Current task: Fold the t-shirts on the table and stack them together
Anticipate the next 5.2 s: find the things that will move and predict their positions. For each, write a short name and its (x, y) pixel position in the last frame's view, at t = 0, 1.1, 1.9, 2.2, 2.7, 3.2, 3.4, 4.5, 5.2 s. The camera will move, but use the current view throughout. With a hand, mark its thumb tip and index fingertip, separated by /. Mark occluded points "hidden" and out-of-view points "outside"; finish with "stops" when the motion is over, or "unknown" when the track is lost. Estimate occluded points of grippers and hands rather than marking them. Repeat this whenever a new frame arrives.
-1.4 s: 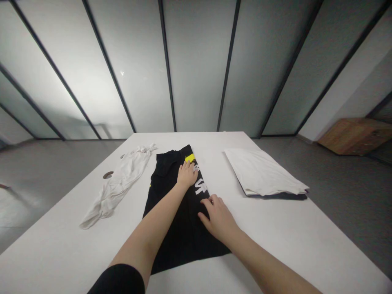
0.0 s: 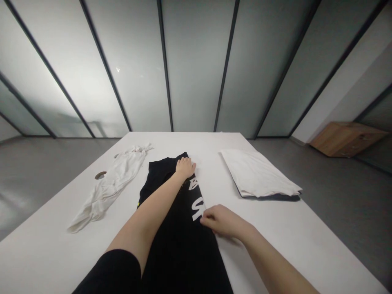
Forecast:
black t-shirt with yellow and white print: (173, 214) (173, 212) (173, 212) (174, 212) (174, 213) (175, 212) (174, 212) (189, 193) (191, 192)
left hand: (194, 164)/(190, 162) (187, 159)/(188, 158) (183, 154)/(183, 152) (191, 169)/(188, 167) (191, 168)/(189, 164) (191, 164)/(186, 164) (194, 166)/(187, 166) (171, 157)/(170, 157) (170, 166)/(169, 155)
right hand: (202, 222)/(206, 230) (200, 231)/(197, 218) (200, 234)/(199, 219) (199, 220)/(198, 218) (202, 206)/(207, 205) (201, 224)/(203, 210) (201, 228)/(205, 226) (213, 196)/(212, 196) (168, 280)/(160, 257)

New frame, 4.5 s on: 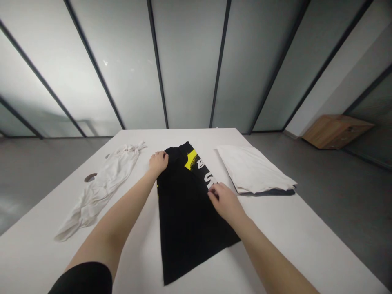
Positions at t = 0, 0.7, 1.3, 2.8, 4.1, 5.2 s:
black t-shirt with yellow and white print: (186, 192) (187, 191) (178, 189) (186, 182) (186, 181) (176, 172)
left hand: (166, 156)/(165, 155) (165, 164)/(164, 154) (149, 167)/(150, 164) (172, 169)/(164, 161) (187, 172)/(175, 164) (178, 162)/(176, 153)
right hand: (210, 194)/(208, 194) (164, 284)/(156, 260) (188, 263)/(180, 265) (202, 205)/(196, 197) (195, 211)/(195, 194) (191, 219)/(180, 211)

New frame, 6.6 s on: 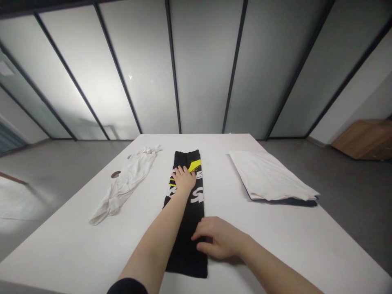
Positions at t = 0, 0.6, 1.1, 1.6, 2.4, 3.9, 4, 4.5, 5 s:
black t-shirt with yellow and white print: (187, 200) (185, 222) (183, 224) (185, 224) (184, 223) (197, 183) (196, 182) (194, 181) (194, 180)
left hand: (192, 172)/(183, 166) (201, 194)/(197, 183) (169, 183)/(173, 178) (179, 184)/(185, 182) (201, 204)/(198, 189) (182, 210)/(186, 197) (181, 208)/(185, 196) (184, 228)/(186, 217) (182, 230)/(181, 231)
right hand: (198, 248)/(191, 244) (203, 215)/(199, 218) (184, 181)/(181, 175) (193, 167)/(198, 161) (193, 166)/(193, 163) (190, 171)/(190, 163) (190, 171)/(190, 162) (193, 181)/(191, 176) (202, 232)/(200, 216)

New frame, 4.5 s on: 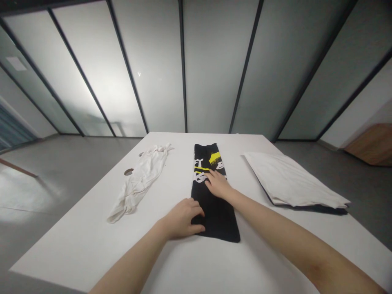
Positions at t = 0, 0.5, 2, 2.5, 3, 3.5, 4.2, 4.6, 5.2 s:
black t-shirt with yellow and white print: (210, 182) (211, 181) (212, 183) (213, 183) (212, 185) (212, 185) (211, 214) (211, 224) (210, 223)
left hand: (204, 230)/(204, 219) (201, 233)/(201, 233) (207, 233)/(200, 232) (210, 231)/(216, 214) (199, 206)/(196, 192) (206, 212)/(204, 197) (207, 214)/(205, 211) (199, 202)/(198, 195) (187, 177)/(188, 178)
right hand: (207, 181)/(205, 176) (222, 235)/(218, 219) (222, 242)/(213, 230) (220, 236)/(212, 223) (218, 238)/(216, 239) (220, 225)/(215, 208) (223, 221)/(219, 219) (228, 210)/(221, 205) (226, 186)/(223, 185)

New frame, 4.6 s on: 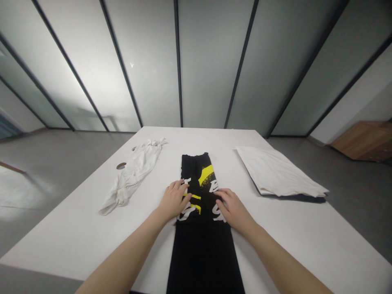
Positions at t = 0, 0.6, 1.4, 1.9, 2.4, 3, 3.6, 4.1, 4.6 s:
black t-shirt with yellow and white print: (202, 214) (201, 213) (200, 212) (198, 165) (199, 164) (197, 162) (197, 165) (198, 169) (198, 171)
left hand: (190, 194)/(190, 188) (180, 170)/(181, 172) (185, 157)/(189, 159) (179, 123)/(186, 128) (189, 168)/(185, 167) (188, 152)/(187, 148) (187, 168)/(183, 161) (188, 176)/(183, 167) (190, 178)/(190, 171)
right hand: (217, 201)/(211, 196) (217, 178)/(214, 178) unknown

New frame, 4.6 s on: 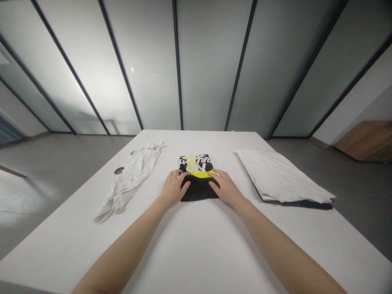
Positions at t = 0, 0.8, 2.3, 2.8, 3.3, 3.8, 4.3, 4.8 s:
black t-shirt with yellow and white print: (198, 176) (202, 198) (203, 198) (210, 228) (211, 227) (211, 226) (208, 217) (209, 220)
left hand: (189, 183)/(189, 176) (193, 184)/(194, 177) (197, 190)/(196, 178) (198, 191)/(198, 190) (192, 187)/(187, 178) (191, 186)/(189, 186) (188, 175)/(185, 174) (189, 186)/(190, 185)
right hand: (211, 182)/(207, 175) (203, 189)/(203, 179) (200, 190)/(198, 179) (202, 191)/(201, 191) (208, 186)/(209, 178) (210, 185)/(212, 185) (216, 180)/(214, 177) (217, 183)/(212, 183)

